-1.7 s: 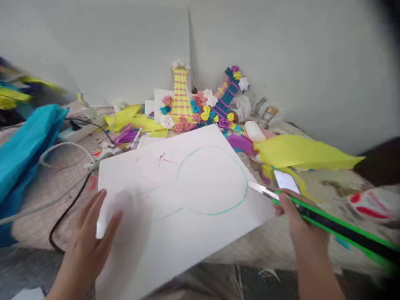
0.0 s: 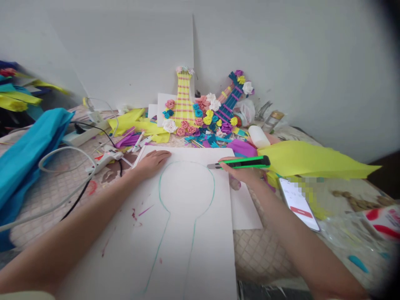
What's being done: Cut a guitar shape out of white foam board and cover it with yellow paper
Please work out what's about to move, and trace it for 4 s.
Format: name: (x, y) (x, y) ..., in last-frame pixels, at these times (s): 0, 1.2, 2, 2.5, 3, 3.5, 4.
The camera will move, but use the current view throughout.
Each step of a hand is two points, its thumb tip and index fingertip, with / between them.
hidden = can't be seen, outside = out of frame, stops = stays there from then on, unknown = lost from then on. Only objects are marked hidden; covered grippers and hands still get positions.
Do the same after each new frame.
green and black utility knife: (241, 163) (243, 171) (245, 178) (245, 181) (244, 186) (245, 192) (244, 198)
right hand: (222, 163)/(220, 164) (224, 168)/(222, 169) (225, 172)/(224, 172) (225, 174)/(224, 175) (225, 177)/(223, 178) (226, 180)/(224, 181) (226, 184)/(224, 184)

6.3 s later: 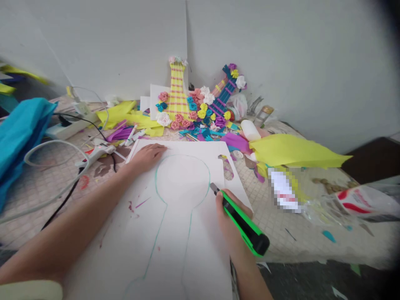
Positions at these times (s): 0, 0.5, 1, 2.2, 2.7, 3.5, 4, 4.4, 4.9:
white foam board with green outline: (177, 217) (177, 217) (177, 217) (198, 196) (194, 209) (194, 214) stops
green and black utility knife: (237, 217) (239, 224) hidden (237, 147) (224, 157) (222, 172) (223, 176) (225, 178) (227, 182)
left hand: (163, 152)/(167, 151) (163, 152)/(167, 151) (162, 152)/(167, 151) (138, 154)/(136, 162) (163, 150)/(168, 148) (169, 153)/(175, 152) stops
right hand: (217, 195)/(216, 193) (210, 200)/(210, 191) unknown

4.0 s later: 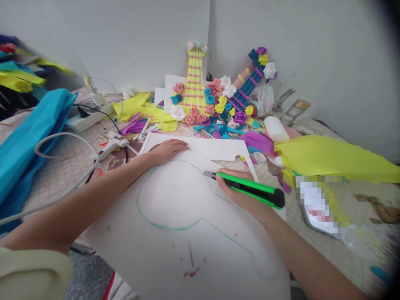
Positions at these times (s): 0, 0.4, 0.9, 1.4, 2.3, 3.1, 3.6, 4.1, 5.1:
white foam board with green outline: (206, 220) (206, 219) (206, 220) (206, 220) (206, 220) (205, 219) (213, 217) (209, 200) (206, 197)
green and black utility knife: (245, 185) (247, 188) (250, 194) (254, 201) (259, 214) (264, 218) (273, 196) (281, 180) (290, 184)
left hand: (182, 150)/(188, 150) (182, 150)/(188, 150) (183, 151)/(188, 150) (183, 151)/(188, 150) (183, 151)/(189, 150) (182, 151)/(188, 150) (148, 144)/(154, 137) (141, 176)/(132, 158) (141, 156)/(139, 148)
right hand: (218, 177)/(218, 183) (220, 180)/(219, 186) (222, 183)/(221, 190) (224, 188)/(224, 195) (228, 197)/(228, 202) (230, 199)/(234, 210) (239, 183)/(237, 190) (247, 169)/(246, 176) (258, 171)/(260, 176)

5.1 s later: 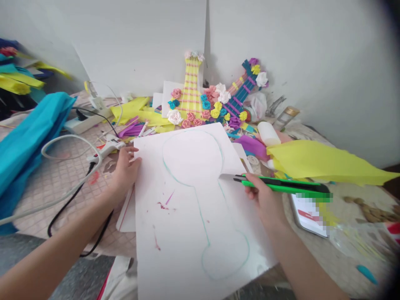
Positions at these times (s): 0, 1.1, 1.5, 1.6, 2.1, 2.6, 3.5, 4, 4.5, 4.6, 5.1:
green and black utility knife: (278, 185) (257, 204) (255, 207) (256, 206) (257, 207) (256, 207) (253, 212) (250, 206) (253, 216) (253, 217) (258, 223)
left hand: (138, 158)/(136, 151) (142, 218)/(145, 191) stops
right hand: (249, 173)/(251, 178) (227, 187)/(226, 185) (227, 187)/(225, 186) (226, 188)/(225, 186) (227, 187)/(225, 187) (225, 187)/(224, 186) (224, 191)/(222, 189) (222, 189)/(222, 196) (225, 194)/(224, 199) (225, 195)/(224, 200) (228, 200)/(227, 206)

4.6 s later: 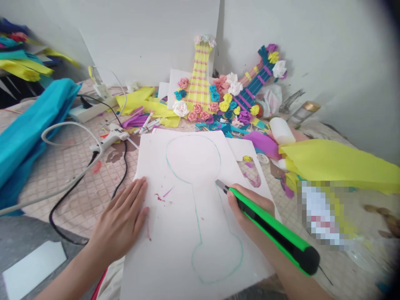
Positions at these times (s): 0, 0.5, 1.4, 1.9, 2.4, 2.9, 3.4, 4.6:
green and black utility knife: (262, 220) (267, 227) (281, 246) (288, 263) (291, 276) (295, 289) (295, 296) outside
right hand: (231, 194)/(230, 199) (235, 199)/(233, 206) (240, 212)/(237, 213) (243, 222)/(241, 221) (248, 230)/(244, 229) (252, 242)/(247, 237) (255, 251)/(251, 241) (264, 266)/(259, 257)

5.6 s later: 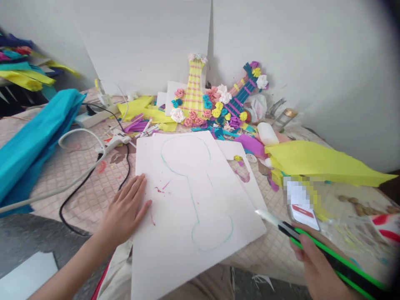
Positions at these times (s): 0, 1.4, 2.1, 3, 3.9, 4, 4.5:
green and black utility knife: (322, 252) (226, 186) (222, 187) (223, 203) (233, 222) (234, 224) (238, 238)
left hand: (148, 202)/(148, 178) (153, 202)/(153, 179) (155, 202)/(154, 178) stops
right hand: (296, 238)/(289, 228) (199, 175)/(197, 176) (195, 176)/(200, 185) (198, 186)/(202, 193) (205, 200)/(207, 206) (206, 201)/(207, 208) (209, 211)/(208, 215)

